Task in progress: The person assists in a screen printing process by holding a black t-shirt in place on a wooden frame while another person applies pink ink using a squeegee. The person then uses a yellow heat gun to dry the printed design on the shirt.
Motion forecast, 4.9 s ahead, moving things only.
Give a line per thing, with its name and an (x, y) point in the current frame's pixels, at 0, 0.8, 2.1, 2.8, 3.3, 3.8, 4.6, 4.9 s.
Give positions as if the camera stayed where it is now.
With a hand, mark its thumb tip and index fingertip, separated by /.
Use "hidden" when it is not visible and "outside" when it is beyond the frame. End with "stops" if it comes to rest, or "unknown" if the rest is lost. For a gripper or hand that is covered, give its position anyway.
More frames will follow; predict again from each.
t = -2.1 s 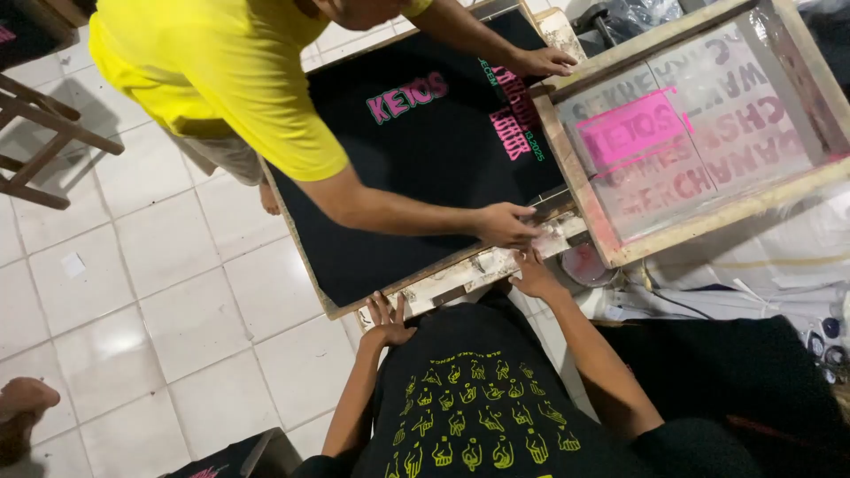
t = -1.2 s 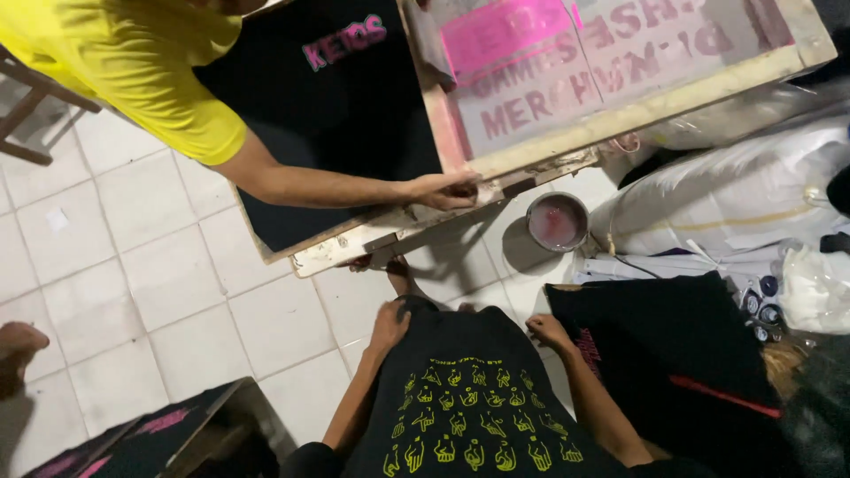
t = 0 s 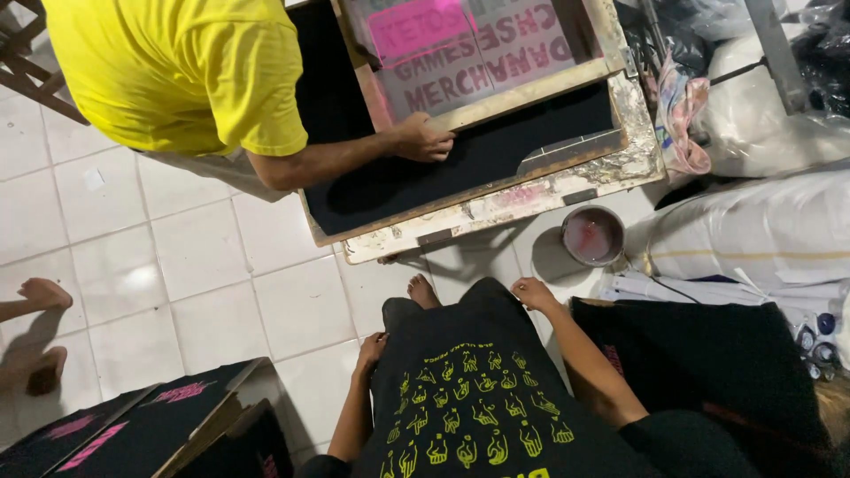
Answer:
left hand: (392, 328)/(392, 327) (390, 251)/(378, 233) (416, 270)/(391, 237) stops
right hand: (513, 288)/(512, 289) (562, 171)/(567, 151) (544, 206)/(554, 177) stops

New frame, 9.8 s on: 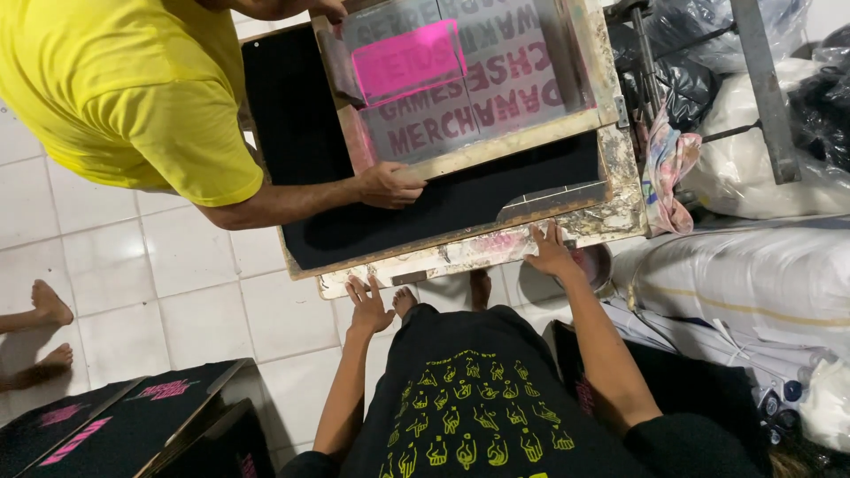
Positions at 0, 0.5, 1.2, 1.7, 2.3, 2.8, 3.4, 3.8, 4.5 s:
left hand: (395, 314)/(369, 278) (306, 255)/(303, 249) (295, 286)/(290, 281) (343, 341)/(341, 343) (407, 333)/(409, 332) (419, 360)/(418, 360) (402, 351)/(405, 351) (393, 341)/(398, 344) (423, 360)/(421, 355)
right hand: (523, 258)/(533, 227) (538, 230)/(544, 214) (586, 308)/(576, 309) (520, 355)/(519, 355) (541, 332)/(542, 336) (550, 332)/(552, 334) (527, 321)/(527, 324) (524, 324)/(522, 330) (554, 340)/(552, 343)

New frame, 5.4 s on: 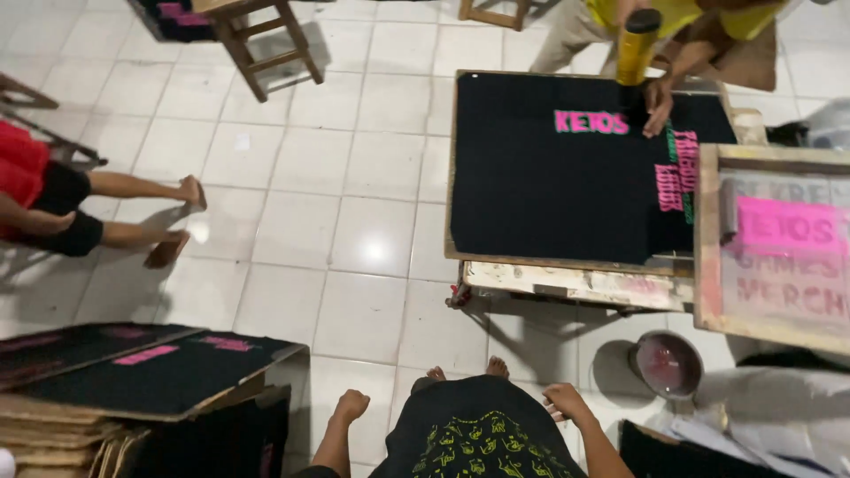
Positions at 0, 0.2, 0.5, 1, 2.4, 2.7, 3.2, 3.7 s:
left hand: (367, 396)/(365, 407) (398, 399)/(393, 405) (446, 398)/(446, 393) (434, 441)/(434, 451) (401, 335)/(401, 338) (406, 320)/(403, 325) (395, 294)/(394, 299) (382, 248)/(380, 253)

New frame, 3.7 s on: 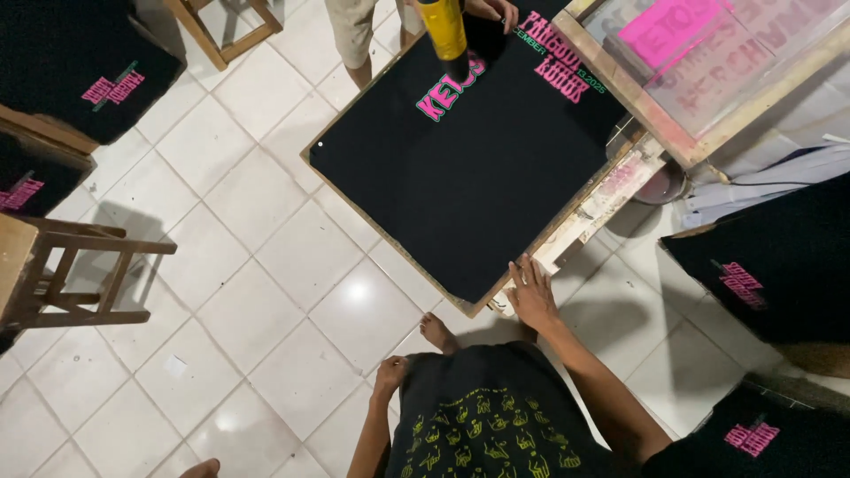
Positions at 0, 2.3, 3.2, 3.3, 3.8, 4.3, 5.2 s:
left hand: (407, 354)/(407, 355) outside (303, 342)/(305, 342) (317, 319)/(316, 318) (341, 287)/(339, 288) (331, 315)/(332, 317) (335, 307)/(335, 307)
right hand: (504, 289)/(509, 262) (338, 273)/(353, 269) (495, 271)/(516, 253) (489, 269)/(510, 249) (482, 280)/(502, 260) (482, 283)/(502, 262) (482, 288)/(502, 261)

